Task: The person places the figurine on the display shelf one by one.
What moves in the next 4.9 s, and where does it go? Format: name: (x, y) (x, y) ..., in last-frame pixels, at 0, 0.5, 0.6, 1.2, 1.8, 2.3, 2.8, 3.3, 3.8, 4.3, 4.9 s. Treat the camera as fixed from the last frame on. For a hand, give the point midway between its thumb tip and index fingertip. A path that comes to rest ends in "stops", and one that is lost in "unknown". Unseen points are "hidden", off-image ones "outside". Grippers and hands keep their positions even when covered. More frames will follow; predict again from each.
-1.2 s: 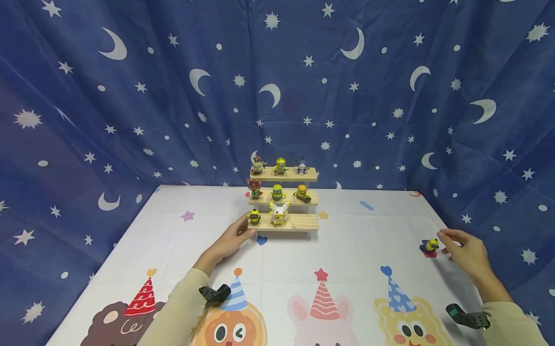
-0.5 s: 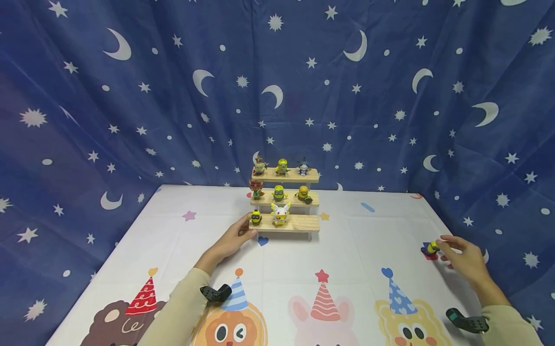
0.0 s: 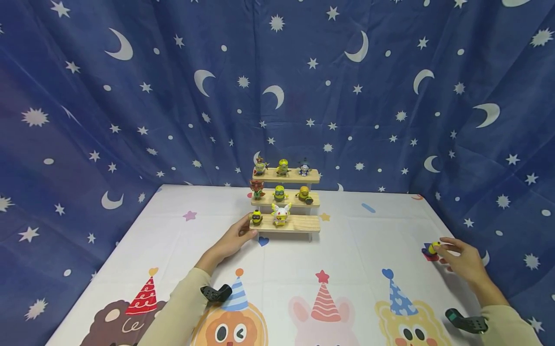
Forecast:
yellow minion figurine with dark blue cape: (433, 249) (432, 249) (432, 249) (427, 244) (409, 239) (391, 235) (378, 231) (369, 228) (358, 226) (349, 224) (335, 219)
right hand: (437, 243) (436, 245) (436, 245) (430, 240) (410, 235) (392, 230) (379, 226) (370, 223) (359, 222) (349, 220) (335, 216)

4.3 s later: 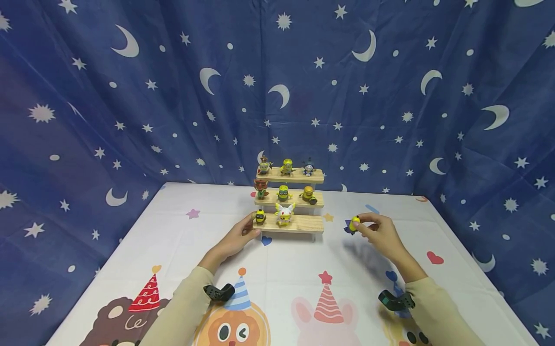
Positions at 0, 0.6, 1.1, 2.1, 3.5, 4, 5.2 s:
yellow minion figurine with dark blue cape: (353, 225) (339, 220) (330, 217) (310, 217) stops
right hand: (353, 221) (339, 217) (328, 215) (310, 211) (307, 213) (306, 214) (326, 201)

